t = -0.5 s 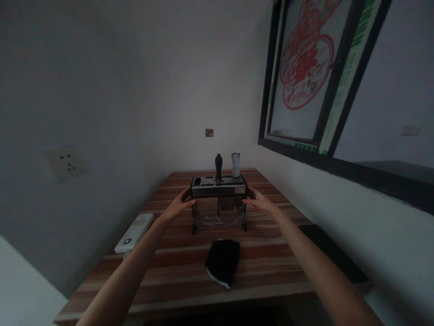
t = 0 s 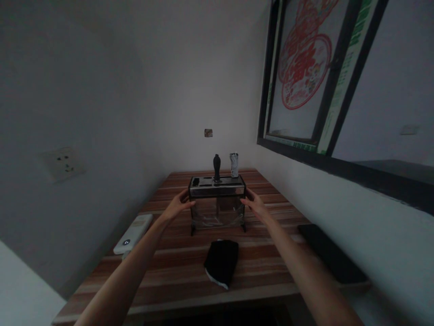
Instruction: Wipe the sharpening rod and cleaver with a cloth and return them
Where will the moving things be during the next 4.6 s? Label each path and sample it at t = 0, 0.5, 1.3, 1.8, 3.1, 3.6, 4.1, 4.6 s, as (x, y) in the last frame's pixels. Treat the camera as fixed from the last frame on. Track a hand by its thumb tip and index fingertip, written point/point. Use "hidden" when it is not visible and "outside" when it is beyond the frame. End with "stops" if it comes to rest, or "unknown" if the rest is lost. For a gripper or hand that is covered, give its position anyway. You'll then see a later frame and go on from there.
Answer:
metal knife rack with knives: (218, 200) (221, 198) (255, 197) (261, 199) stops
black cloth: (222, 262) (222, 262) (222, 262) (222, 262) (222, 262) (222, 260) (260, 251) (268, 249)
left hand: (196, 202)/(196, 189) (200, 199)/(200, 187) (234, 197)/(229, 181) (240, 199)/(235, 183) (213, 267)/(216, 258) (216, 278)/(221, 270) (250, 272)/(258, 260) (261, 271)/(266, 257)
right hand: (241, 200)/(241, 187) (245, 199)/(245, 186) (281, 195)/(277, 186) (286, 198)/(282, 190) (239, 246)/(235, 237) (229, 248)/(229, 244) (268, 244)/(270, 242) (280, 245)/(279, 237)

